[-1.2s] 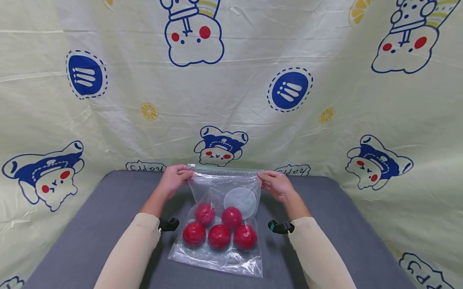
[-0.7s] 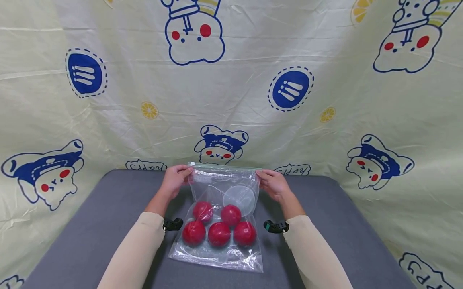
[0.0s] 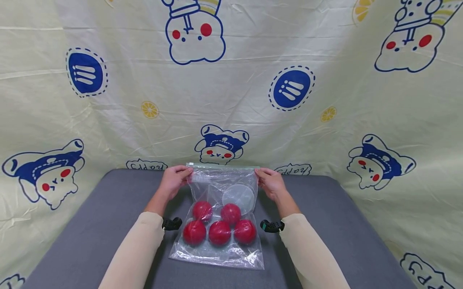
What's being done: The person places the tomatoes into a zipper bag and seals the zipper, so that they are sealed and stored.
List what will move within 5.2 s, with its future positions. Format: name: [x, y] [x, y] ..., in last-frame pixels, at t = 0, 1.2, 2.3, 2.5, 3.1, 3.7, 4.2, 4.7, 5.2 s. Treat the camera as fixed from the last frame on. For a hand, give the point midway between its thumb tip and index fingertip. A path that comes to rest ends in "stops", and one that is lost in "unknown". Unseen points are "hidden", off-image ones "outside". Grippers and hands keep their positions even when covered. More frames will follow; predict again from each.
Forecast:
right hand: [262, 170] [235, 159] [205, 162] [202, 162] [202, 165] [204, 165] [208, 166] [214, 167] [222, 168]

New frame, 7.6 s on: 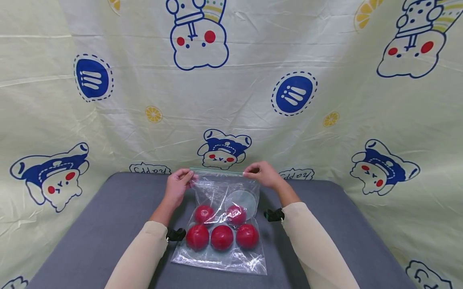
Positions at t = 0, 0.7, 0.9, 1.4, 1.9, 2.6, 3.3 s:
right hand: [252, 175] [259, 173] [260, 173] [264, 173] [265, 173] [263, 177] [261, 177]

